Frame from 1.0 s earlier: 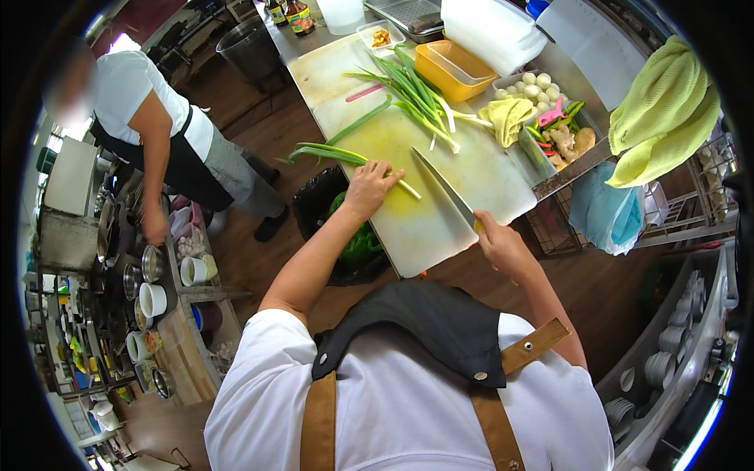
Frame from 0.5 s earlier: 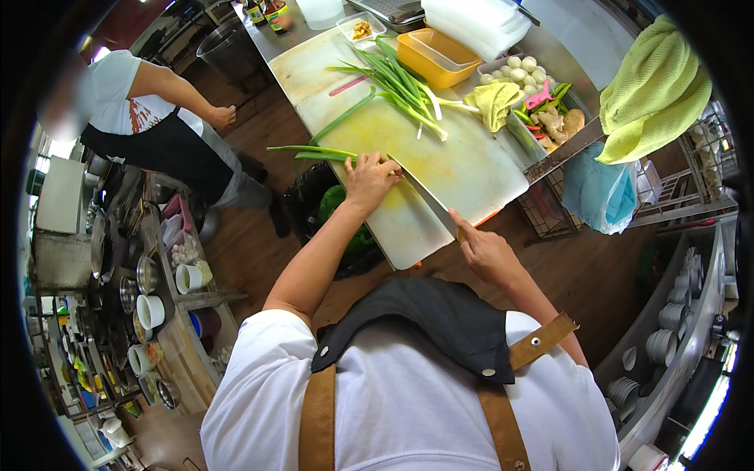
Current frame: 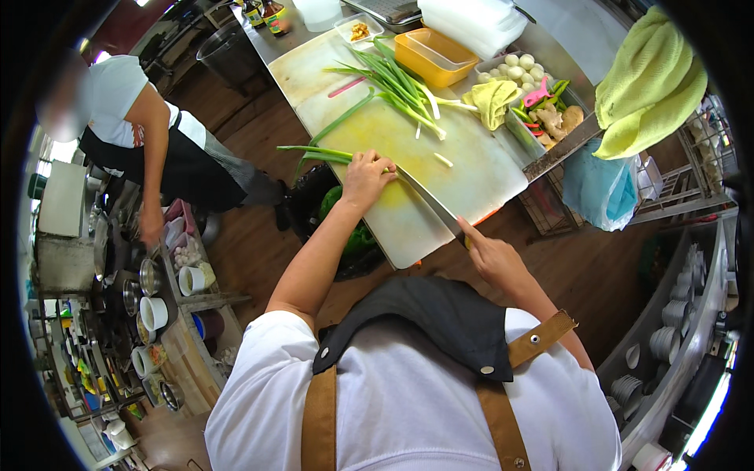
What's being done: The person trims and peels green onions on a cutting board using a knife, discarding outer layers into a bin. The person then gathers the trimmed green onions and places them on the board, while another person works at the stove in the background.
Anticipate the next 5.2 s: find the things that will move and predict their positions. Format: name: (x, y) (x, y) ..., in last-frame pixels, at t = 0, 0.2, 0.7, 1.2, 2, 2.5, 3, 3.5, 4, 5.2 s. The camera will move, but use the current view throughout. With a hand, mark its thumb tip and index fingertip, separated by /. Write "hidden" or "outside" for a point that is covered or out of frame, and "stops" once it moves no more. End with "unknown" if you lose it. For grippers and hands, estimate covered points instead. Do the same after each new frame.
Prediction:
chef's knife with yellow handle: (437, 208) (448, 201) (434, 188) (423, 187) (455, 186) (449, 195) (432, 187) (440, 191) (433, 191) (452, 206)
green onion stalk: (346, 158) (347, 158) (354, 160) (353, 160) (387, 161) (390, 166) (383, 165) (379, 171) (373, 171) (367, 174)
left hand: (393, 176)/(390, 171) (388, 175)/(388, 169) (392, 177)/(391, 169) (390, 175)/(391, 168) (391, 174)/(389, 155) (395, 173)/(394, 161) (378, 172)/(376, 158) (395, 178)/(391, 165) (369, 178)/(365, 162) (360, 179)/(353, 171)
right hand: (476, 248)/(465, 219) (481, 243)/(471, 215) (471, 233)/(459, 203) (460, 229)/(450, 199) (488, 230)/(477, 199) (479, 239)/(471, 208) (468, 231)/(457, 200) (479, 234)/(467, 203) (476, 238)/(464, 207) (494, 256)/(483, 223)

